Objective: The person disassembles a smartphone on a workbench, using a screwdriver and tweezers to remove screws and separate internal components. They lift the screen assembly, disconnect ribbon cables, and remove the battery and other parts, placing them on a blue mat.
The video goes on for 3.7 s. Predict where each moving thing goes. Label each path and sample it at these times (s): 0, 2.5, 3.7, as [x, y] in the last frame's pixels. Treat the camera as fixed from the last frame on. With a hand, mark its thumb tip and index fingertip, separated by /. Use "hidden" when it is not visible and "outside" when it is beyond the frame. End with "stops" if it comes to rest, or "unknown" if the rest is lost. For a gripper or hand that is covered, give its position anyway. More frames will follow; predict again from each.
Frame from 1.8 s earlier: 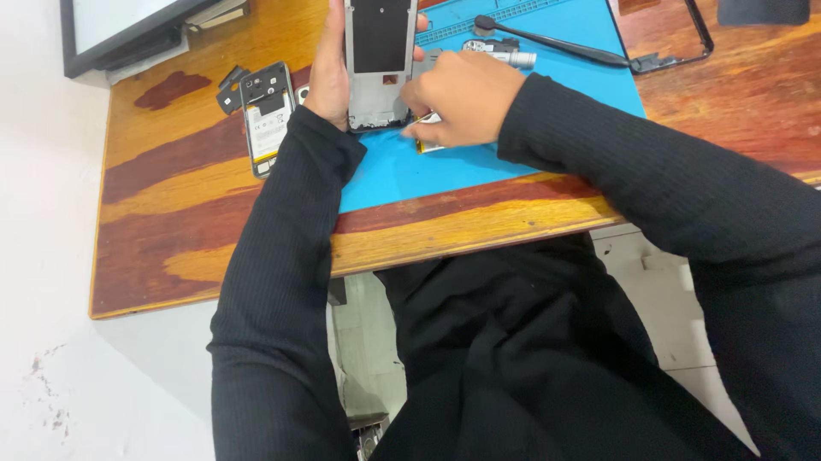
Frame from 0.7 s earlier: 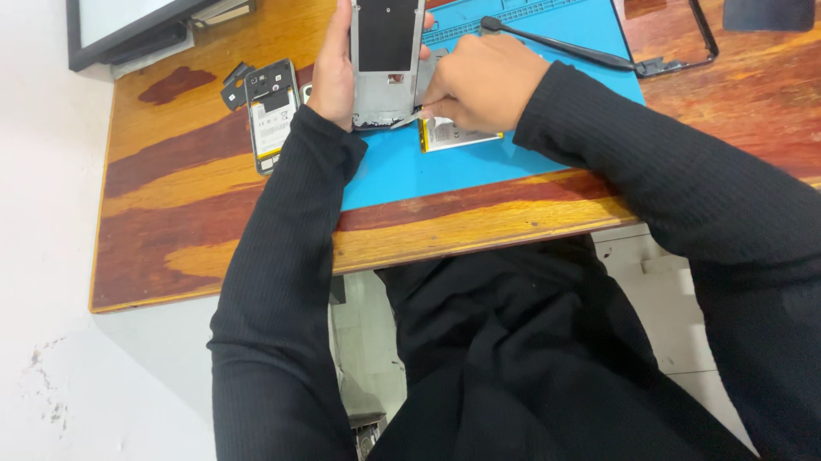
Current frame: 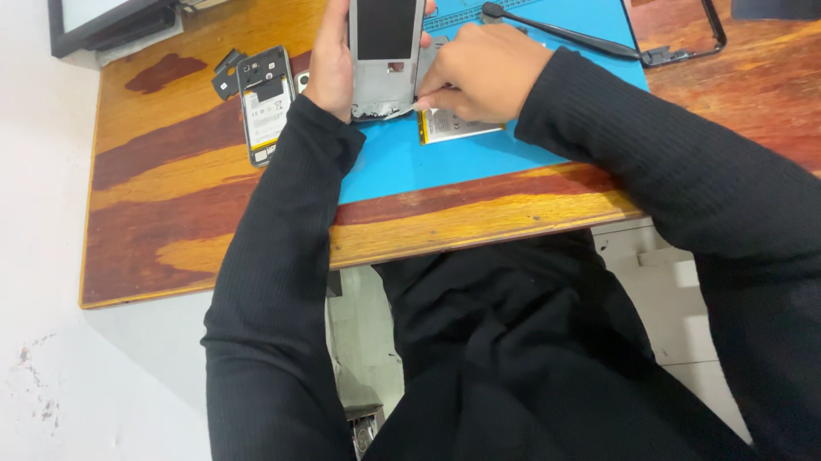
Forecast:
silver and black phone midframe: [386, 47] [415, 74] [404, 81]
thin metal scraping blade: [408, 110] hidden [383, 78]
left hand: outside outside/[448, 23] outside/[434, 4]

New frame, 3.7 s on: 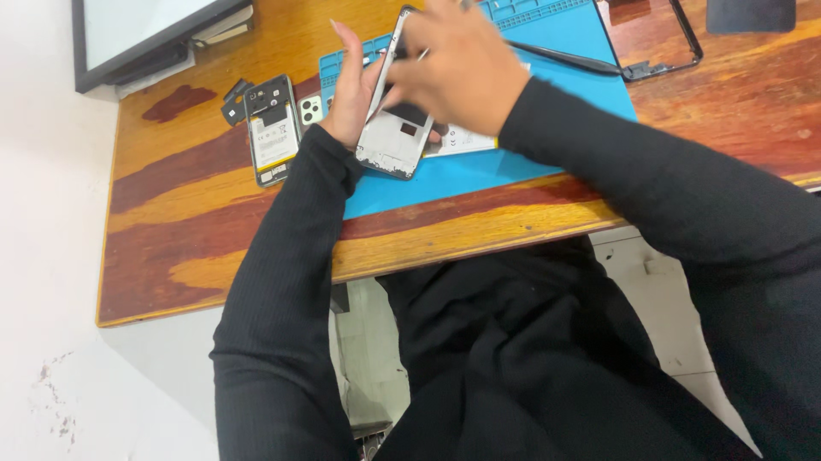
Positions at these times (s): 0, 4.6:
silver and black phone midframe: [403, 102] [412, 86]
left hand: [333, 18]/[429, 30] [354, 32]/[440, 47]

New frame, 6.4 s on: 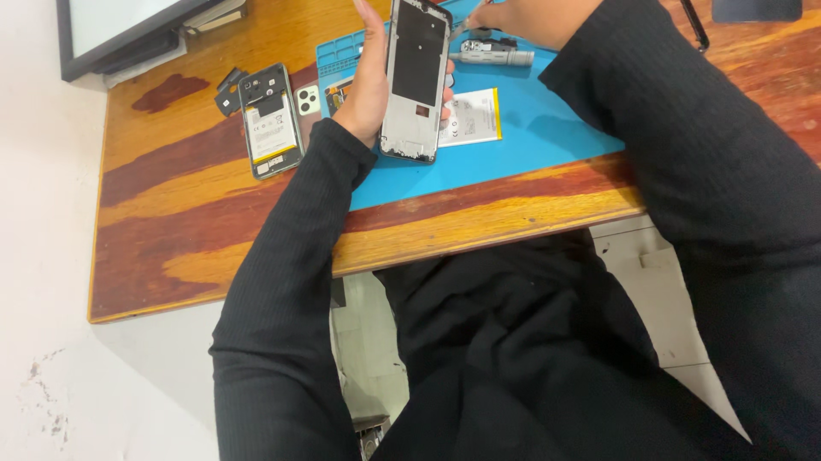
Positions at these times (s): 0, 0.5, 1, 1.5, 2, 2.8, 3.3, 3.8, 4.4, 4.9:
silver and black phone midframe: [417, 79] [419, 76] [405, 70] [402, 70] [399, 72] [401, 73] [399, 73] [397, 72] [399, 72] hidden
thin metal scraping blade: [462, 28] [460, 19] hidden hidden hidden hidden [432, 31] [435, 49] [434, 83] [433, 92]
left hand: [361, 23]/[445, 45] [368, 25]/[443, 34] [367, 18]/[417, 17] [370, 16]/[418, 26] [373, 17]/[415, 21] [375, 19]/[419, 27] [374, 19]/[413, 28] [381, 28]/[390, 4] [381, 37]/[392, 3] unknown
right hand: [476, 29]/[485, 17] [478, 22]/[491, 12] [474, 33]/[484, 21] [465, 40]/[474, 27] [460, 40]/[467, 26] [452, 52]/[457, 38] [445, 40]/[446, 26] [437, 55]/[458, 36] [435, 95]/[445, 56] [430, 111]/[438, 70]

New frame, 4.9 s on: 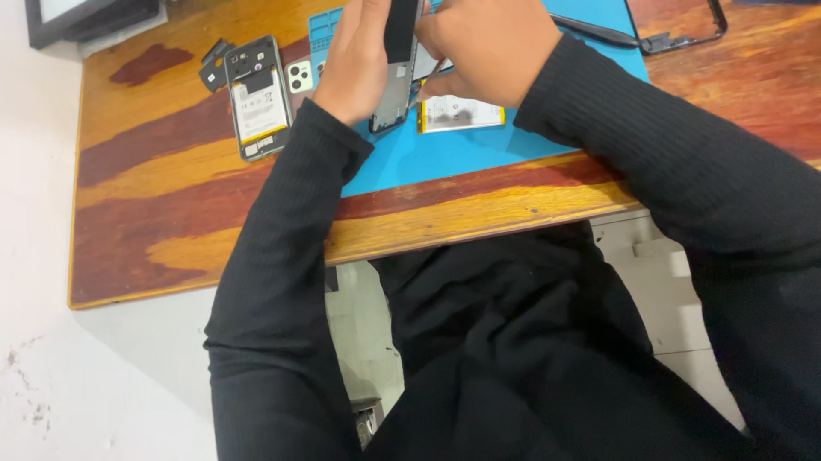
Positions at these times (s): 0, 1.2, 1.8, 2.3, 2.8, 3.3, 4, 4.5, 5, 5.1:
silver and black phone midframe: hidden [398, 50] [393, 48] [389, 47] [373, 42] [373, 43] [383, 52] [388, 55] [384, 62] [382, 74]
thin metal scraping blade: [432, 72] [427, 87] [427, 86] [424, 66] [408, 82] [407, 83] [408, 77] [409, 82] [425, 50] [430, 43]
right hand: [429, 92]/[438, 49] [427, 103]/[440, 61] [433, 97]/[437, 59] [431, 64]/[428, 27] [420, 72]/[421, 44] [421, 68]/[416, 41] [425, 65]/[427, 45] [421, 85]/[422, 63] [432, 51]/[435, 29] [439, 37]/[450, 18]

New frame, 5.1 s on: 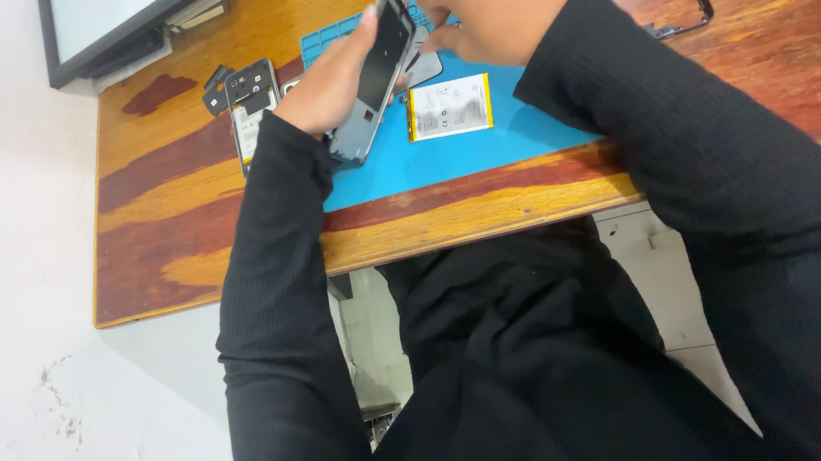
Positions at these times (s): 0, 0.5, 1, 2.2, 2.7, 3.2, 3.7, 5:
thin metal scraping blade: [421, 51] [433, 46] [429, 49] [423, 67] [427, 61] [426, 61] [418, 70] [392, 111]
left hand: [367, 22]/[390, 60] [373, 40]/[374, 66] [373, 43]/[373, 57] [372, 48]/[371, 72] [376, 44]/[373, 75] [377, 43]/[376, 51] [379, 42]/[384, 83] [379, 40]/[397, 77]
right hand: [429, 44]/[439, 25] [437, 40]/[450, 19] [437, 40]/[447, 25] [425, 63]/[443, 42] [428, 66]/[449, 46] [427, 67]/[449, 47] [419, 76]/[431, 55] [405, 107]/[422, 90]

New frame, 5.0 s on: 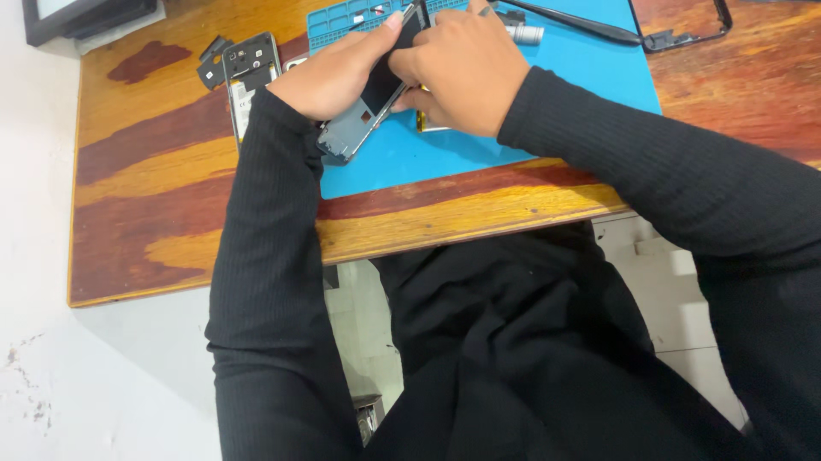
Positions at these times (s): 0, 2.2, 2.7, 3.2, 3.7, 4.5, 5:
silver and black phone midframe: [378, 87] [380, 83] [375, 55] [373, 25] [388, 37] [399, 39] [406, 35]
thin metal scraping blade: [396, 100] [435, 49] [437, 29] outside outside outside outside
left hand: [390, 24]/[403, 65] [381, 26]/[390, 49] outside/[403, 9] outside outside outside outside
right hand: [410, 97]/[429, 80] [431, 57]/[446, 35] [435, 38]/[460, 8] outside outside outside outside

